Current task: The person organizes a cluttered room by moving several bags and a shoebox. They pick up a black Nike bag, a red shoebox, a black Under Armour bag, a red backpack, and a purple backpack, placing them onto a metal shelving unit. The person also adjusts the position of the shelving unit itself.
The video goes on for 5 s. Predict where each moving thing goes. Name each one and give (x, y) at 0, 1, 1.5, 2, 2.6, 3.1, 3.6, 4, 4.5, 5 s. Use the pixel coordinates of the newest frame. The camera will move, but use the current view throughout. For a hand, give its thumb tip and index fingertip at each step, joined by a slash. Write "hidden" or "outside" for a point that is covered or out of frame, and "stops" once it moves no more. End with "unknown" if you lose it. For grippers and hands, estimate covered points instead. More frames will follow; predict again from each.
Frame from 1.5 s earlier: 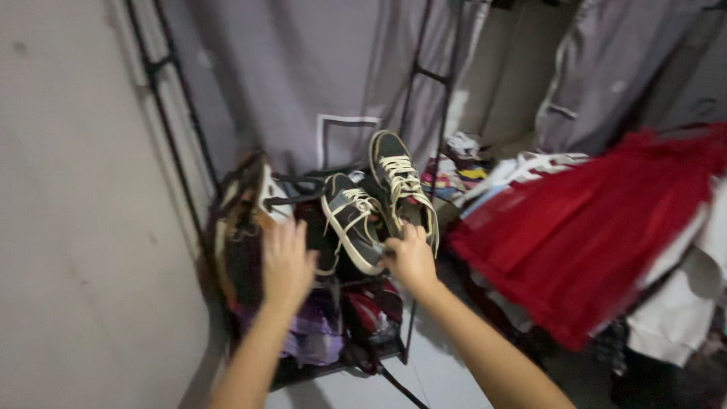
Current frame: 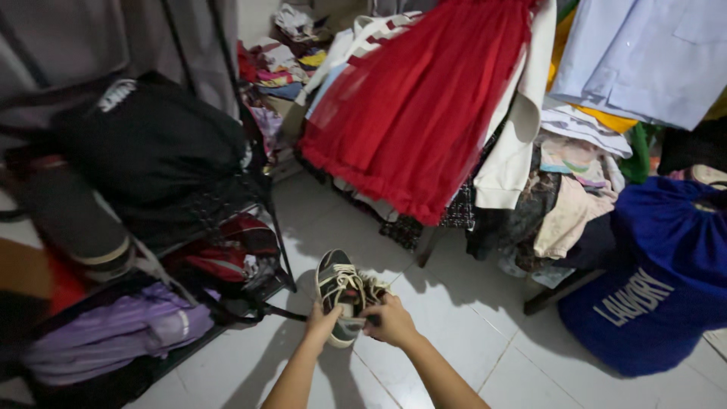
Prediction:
pair of black sneakers with cream laces: (350, 295) (389, 303) (372, 344) stops
white, tan and black handbag: (20, 284) (20, 284) (20, 284) (20, 284) outside outside (127, 349) (343, 309) (446, 305) (502, 310)
left hand: (342, 307)/(327, 294) (374, 332)/(360, 311) (249, 295)/(246, 269) outside outside outside (75, 168)/(68, 172) (340, 222)/(338, 222) (409, 249)/(411, 239) (435, 292)/(440, 281)
right hand: (366, 336)/(362, 317) (392, 343)/(398, 320) (301, 317)/(293, 279) (103, 318)/(43, 263) (169, 310)/(120, 257) (174, 310)/(133, 248) (208, 209)/(245, 122) (372, 205)/(362, 201) (462, 246)/(460, 242) (528, 279)/(531, 268)

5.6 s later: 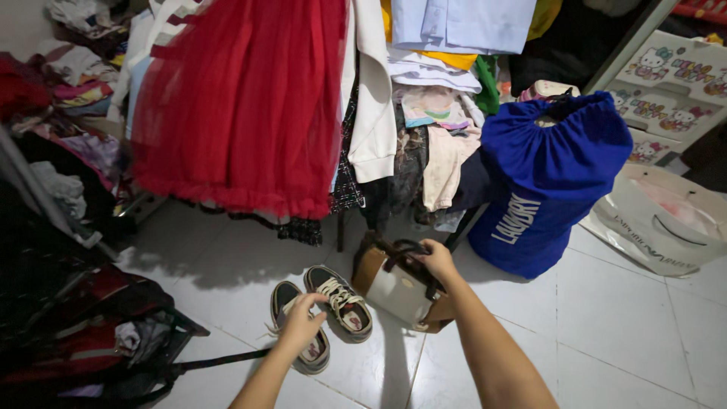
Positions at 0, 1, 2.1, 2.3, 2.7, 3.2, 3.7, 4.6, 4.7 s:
white, tan and black handbag: (400, 289) (368, 366) stops
black Nike drawstring bag: (34, 261) (34, 261) (34, 261) outside outside outside (172, 304) (266, 310) (253, 316)
left hand: (325, 315)/(324, 300) outside/(13, 407) outside outside outside outside (151, 354)/(174, 330) (231, 385)/(216, 366) (181, 400)/(157, 377)
right hand: (416, 258)/(416, 248) (154, 321)/(117, 267) outside outside outside outside (176, 240)/(176, 241) (246, 348)/(245, 317) (209, 353)/(205, 317)

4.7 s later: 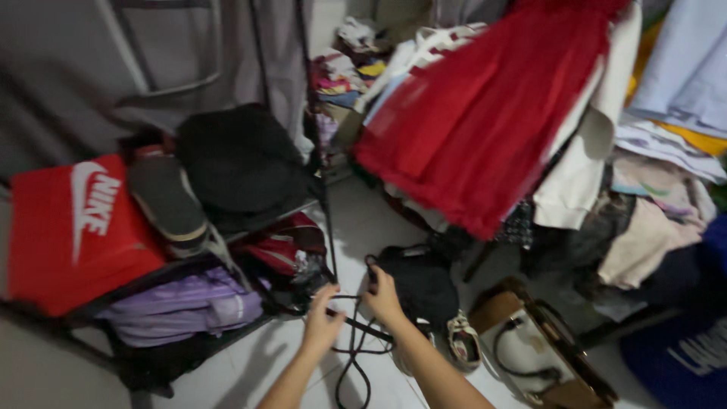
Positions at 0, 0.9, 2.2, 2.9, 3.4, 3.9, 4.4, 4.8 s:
grey, black and red sneaker: (168, 202) (158, 200) (383, 280) (423, 261) (485, 298) (477, 308) (476, 317) (476, 317)
grey, black and red sneaker: (148, 148) (148, 148) (144, 182) (138, 183) (396, 248) (447, 286) (443, 293) (443, 293)
left hand: (343, 313)/(336, 288) (162, 281)/(122, 236) (168, 214)/(156, 202) (161, 196)/(138, 194) (395, 290)/(390, 268) (441, 335)/(451, 311) (397, 299)/(404, 273) (216, 267)/(203, 238)
right hand: (365, 294)/(372, 266) (158, 252)/(185, 201) (418, 294)/(416, 288) (458, 283)/(456, 292) (511, 306)/(498, 306) (481, 308)/(477, 306) (432, 289)/(449, 273) (336, 310)/(356, 266)

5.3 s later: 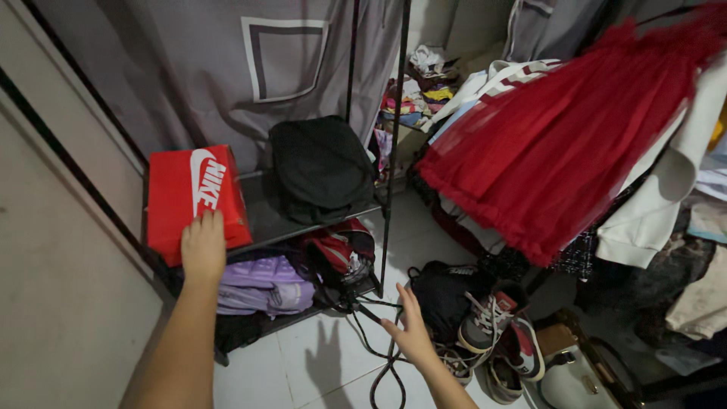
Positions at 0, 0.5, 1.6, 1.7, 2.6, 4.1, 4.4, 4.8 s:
red Nike shoebox: (197, 200) (250, 214) (415, 280) (429, 281) (429, 306) outside outside outside
left hand: (220, 234)/(215, 212) (283, 231)/(278, 224) (402, 307)/(367, 273) (413, 304)/(383, 273) (404, 332)/(395, 318) outside outside outside
right hand: (383, 322)/(399, 283) (367, 308)/(380, 279) (465, 315)/(452, 302) (476, 319)/(463, 304) (453, 329)/(453, 325) outside outside outside

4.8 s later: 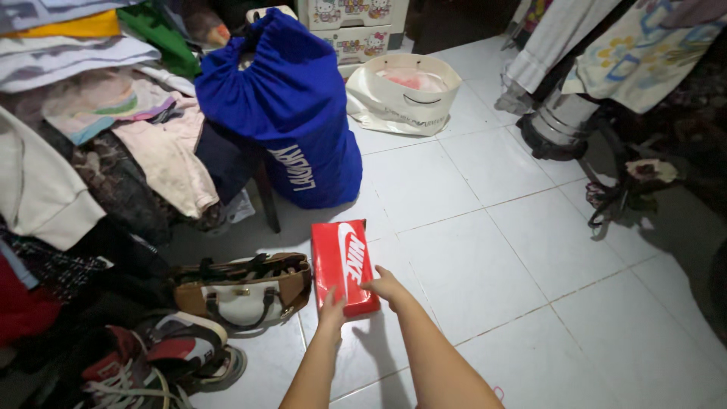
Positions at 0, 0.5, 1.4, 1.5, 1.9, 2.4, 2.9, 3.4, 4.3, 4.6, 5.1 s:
black Under Armour bag: outside outside outside outside outside hidden hidden outside outside (224, 340) (320, 294)
left hand: (344, 295)/(335, 284) (301, 298)/(298, 280) outside outside outside unknown
right hand: (362, 286)/(376, 269) (300, 294)/(308, 248) outside outside outside outside outside outside (202, 293)/(189, 297) (280, 231)/(268, 237) (342, 219)/(366, 212)

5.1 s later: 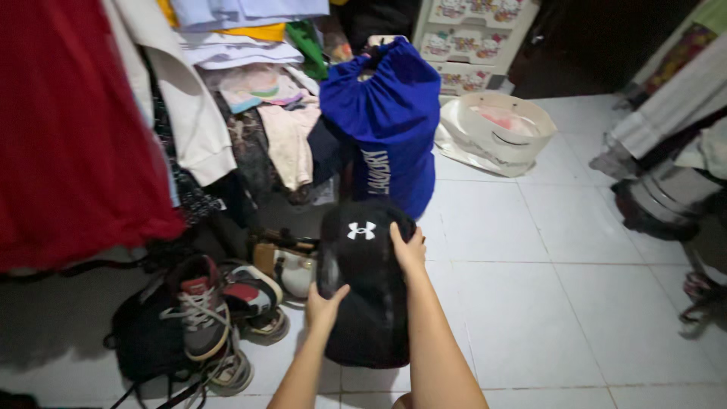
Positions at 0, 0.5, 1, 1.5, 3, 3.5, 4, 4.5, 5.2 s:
black Under Armour bag: (366, 284) (403, 275) (412, 279) stops
left hand: (348, 287)/(314, 281) (366, 297)/(358, 269) (322, 304)/(313, 277) (186, 340)/(163, 320) outside outside outside outside outside
right hand: (394, 225)/(415, 225) (398, 249)/(420, 227) (332, 249)/(348, 213) (216, 305)/(208, 255) outside outside outside outside outside

